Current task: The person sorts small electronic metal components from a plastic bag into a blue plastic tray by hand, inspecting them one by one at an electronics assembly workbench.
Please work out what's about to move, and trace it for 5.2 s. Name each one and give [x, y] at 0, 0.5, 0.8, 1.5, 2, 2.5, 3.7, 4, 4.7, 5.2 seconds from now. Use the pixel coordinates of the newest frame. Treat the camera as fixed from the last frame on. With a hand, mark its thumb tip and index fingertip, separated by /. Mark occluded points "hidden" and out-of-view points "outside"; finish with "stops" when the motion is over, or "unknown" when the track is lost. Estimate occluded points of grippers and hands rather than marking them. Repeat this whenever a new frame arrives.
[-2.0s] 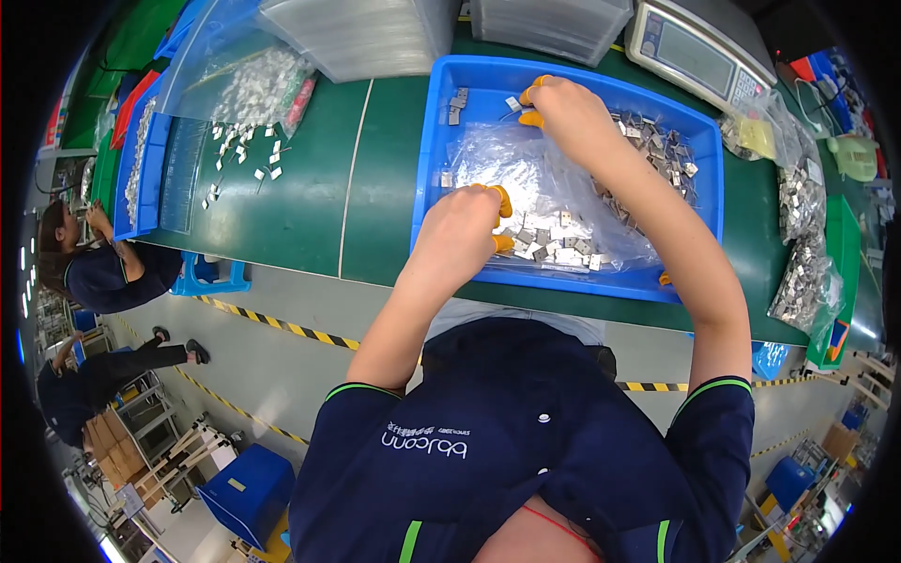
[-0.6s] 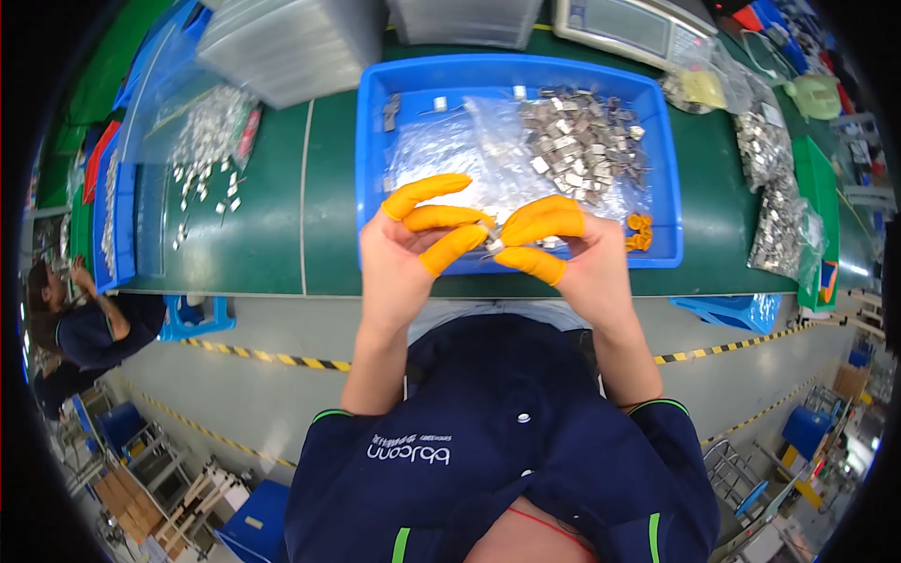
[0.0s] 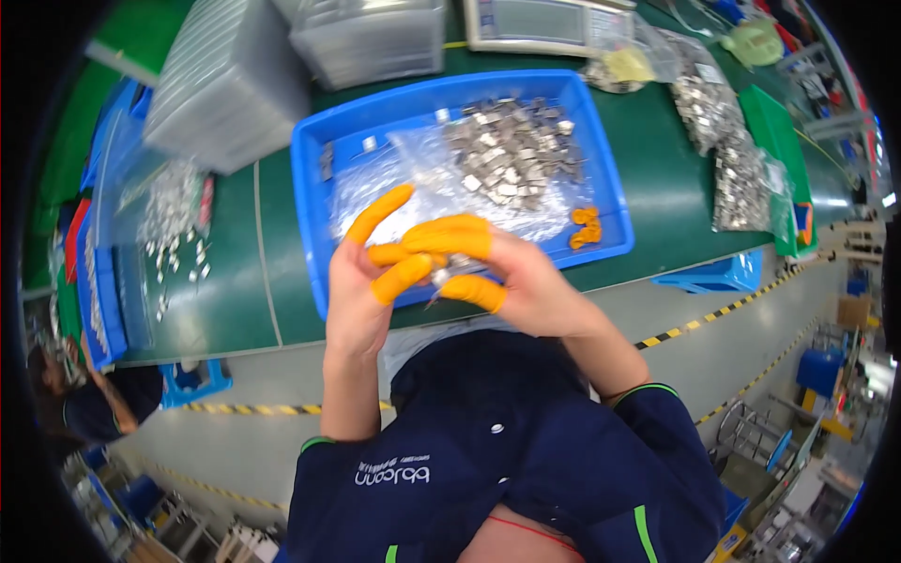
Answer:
small metal shell: [439, 273] [459, 240] hidden hidden hidden hidden hidden hidden hidden hidden
white insert with wire lead: [369, 142] [369, 142] [369, 142] hidden hidden [488, 200] [460, 217] [464, 238] [470, 249] hidden
small metal shell: hidden hidden hidden hidden hidden [400, 207] [448, 220] [456, 236] [470, 246] hidden
left hand: [429, 263]/[406, 195] [438, 245]/[420, 188] [350, 229]/[344, 207] [402, 274]/[402, 259] [413, 267]/[408, 258] [382, 212]/[381, 184] [444, 242]/[442, 222] [442, 247]/[444, 231] [454, 251]/[465, 248] [394, 218]/[394, 201]
right hand: [444, 289]/[423, 244] [442, 260]/[429, 224] [515, 146]/[508, 115] [372, 146]/[368, 142] [458, 192]/[453, 175] [500, 199]/[495, 179] [477, 226]/[479, 198] [469, 250]/[465, 213] [463, 280]/[452, 232] [540, 175]/[542, 140]

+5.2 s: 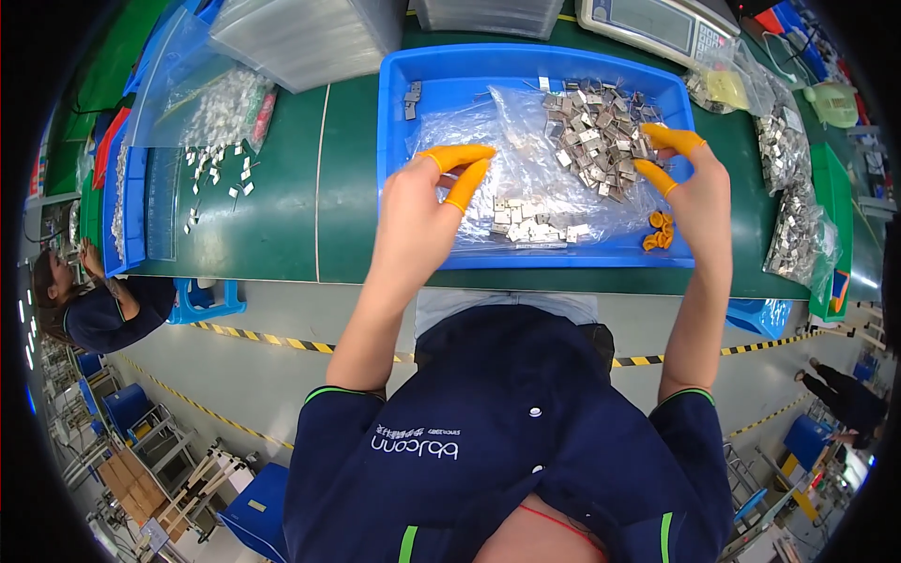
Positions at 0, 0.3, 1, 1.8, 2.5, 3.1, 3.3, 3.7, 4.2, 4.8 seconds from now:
white insert with wire lead: [543, 83] [543, 83] [546, 80] [592, 208] [592, 202] [589, 227] [594, 232] hidden hidden hidden
small metal shell: hidden hidden [498, 179] [571, 198] [574, 200] [585, 221] [593, 228] [590, 231] [566, 225] [605, 153]
left hand: [484, 171]/[486, 154] [491, 210]/[486, 186] [500, 193]/[488, 182] [562, 202]/[559, 176] [558, 204]/[560, 180] [568, 222]/[566, 180] [579, 232]/[564, 157] [579, 235]/[567, 163] [551, 223]/[549, 165] [494, 196]/[498, 170]
right hand: [635, 169]/[644, 136] [569, 113]/[562, 88] [559, 80]/[554, 67] [612, 214]/[614, 184] [596, 225]/[603, 203] [590, 241]/[595, 206] [580, 256]/[582, 201] [565, 251]/[577, 211] [546, 254]/[552, 207] [602, 174]/[607, 149]

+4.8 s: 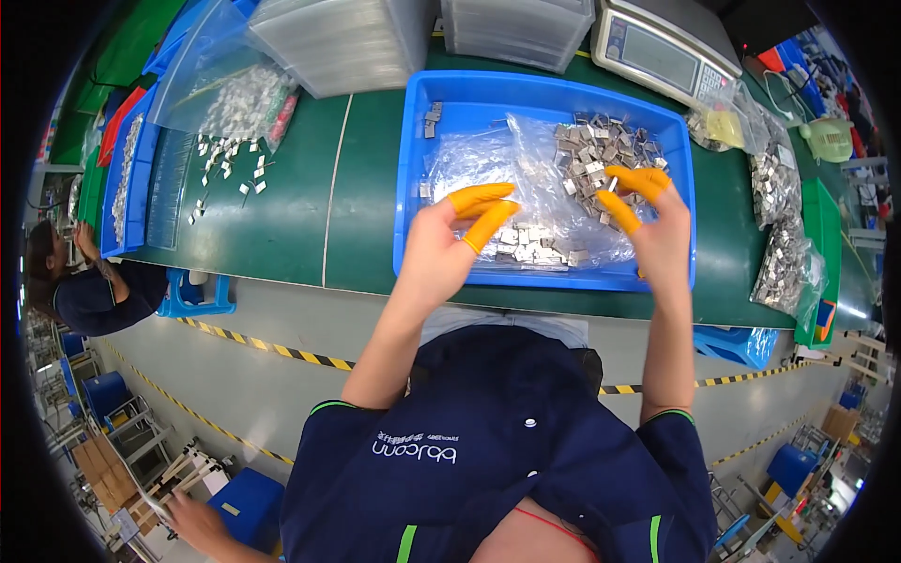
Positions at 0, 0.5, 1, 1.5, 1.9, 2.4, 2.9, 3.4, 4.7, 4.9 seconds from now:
white insert with wire lead: hidden hidden hidden hidden [506, 94] [593, 167] [575, 223] [577, 229] [545, 280] [535, 308]
small metal shell: hidden hidden hidden hidden [471, 163] [530, 201] [556, 226] [560, 232] [526, 278] [521, 312]
left hand: [508, 217]/[513, 192] [507, 249]/[506, 218] [503, 227]/[503, 217] [455, 175]/[453, 154] [461, 170]/[467, 148] [513, 203]/[522, 188] [537, 228]/[546, 212] [542, 233]/[549, 216] [517, 288]/[520, 248] [506, 310]/[512, 276]
right hand: [608, 203]/[614, 180] [517, 131]/[512, 121] [522, 132]/[508, 114] [515, 126]/[507, 120] [515, 101]/[512, 88] [594, 197]/[596, 176] [587, 241]/[593, 225] [585, 255]/[591, 238] [577, 307]/[558, 288] [573, 322]/[552, 305]

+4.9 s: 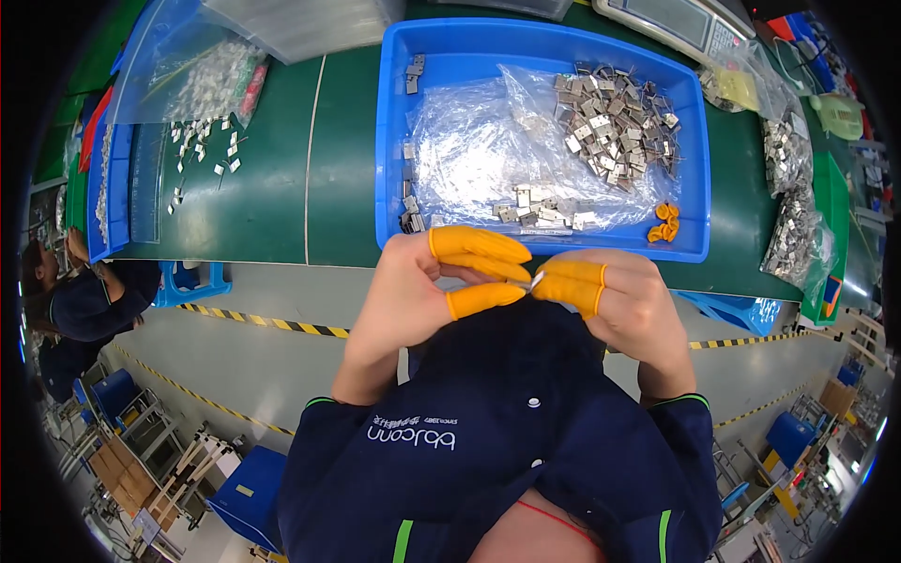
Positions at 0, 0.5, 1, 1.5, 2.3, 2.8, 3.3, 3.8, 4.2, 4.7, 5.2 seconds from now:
white insert with wire lead: [536, 280] [523, 253] hidden hidden [550, 212] [545, 232] hidden hidden hidden hidden hidden
small metal shell: [521, 284] [520, 255] [533, 244] [547, 233] [547, 212] [543, 233] [538, 289] hidden hidden hidden hidden
left hand: [504, 283]/[510, 245] [500, 261]/[500, 229] [537, 281]/[547, 247] [536, 254]/[533, 201] [520, 215]/[509, 177] [522, 248]/[519, 231] [532, 290]/[528, 190] [559, 214]/[564, 151] [512, 215]/[519, 184] [508, 213]/[505, 176] [522, 174]/[542, 136]
right hand: [578, 294]/[555, 276] [547, 292]/[539, 266] [550, 256]/[563, 263] [556, 235]/[556, 217] [569, 224]/[569, 199] [562, 248]/[561, 224] [538, 296]/[521, 259] [600, 227]/[600, 199] [604, 148]/[619, 89] [639, 122]/[636, 98] [579, 224]/[564, 207]

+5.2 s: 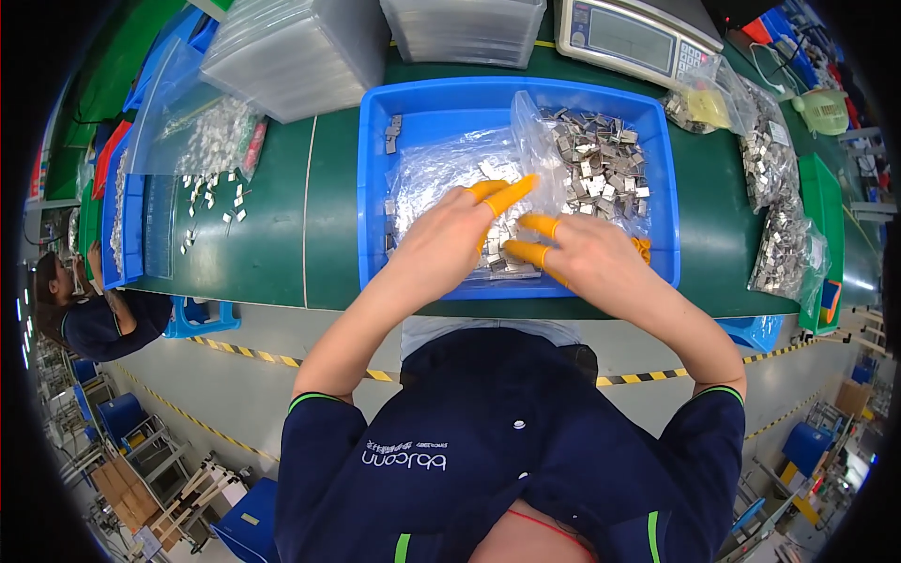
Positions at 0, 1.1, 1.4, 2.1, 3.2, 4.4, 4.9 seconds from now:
handful of white wired inserts: hidden hidden hidden hidden [198, 143] [456, 96] [433, 175]
left hand: [489, 224]/[506, 186] [390, 184]/[398, 158] [337, 202]/[335, 176] [224, 182]/[183, 196] [203, 134]/[194, 141] [457, 76]/[469, 90] [464, 152]/[474, 128]
right hand: [546, 266]/[529, 251] [546, 257]/[556, 244] [490, 255]/[493, 228] [507, 212]/[500, 168] [498, 212]/[488, 187] [501, 206]/[503, 167] [481, 204]/[496, 147]

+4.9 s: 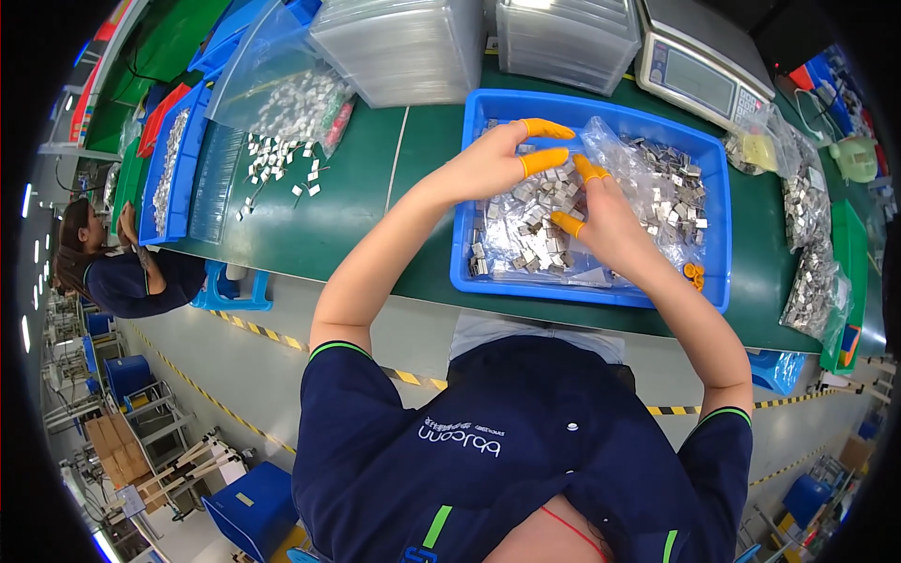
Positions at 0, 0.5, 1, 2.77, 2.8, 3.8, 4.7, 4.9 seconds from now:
white insert with wire lead: hidden hidden hidden [599, 207] [599, 211] [580, 243] [579, 304] [590, 307]
small metal shell: hidden hidden hidden [550, 227] [549, 227] [558, 255] [577, 300] [588, 305]
left hand: [562, 162]/[569, 142] [453, 166]/[449, 138] [462, 164]/[449, 156] [552, 233]/[553, 220] [552, 236]/[555, 219] [545, 239]/[555, 226] [566, 285]/[557, 255] [579, 284]/[559, 246]
right hand: [563, 214]/[581, 163] [557, 204]/[558, 181] [557, 188]/[552, 166] [602, 223]/[594, 197] [602, 227]/[596, 201] [597, 255]/[603, 241] [577, 309]/[574, 255] [587, 314]/[576, 268]

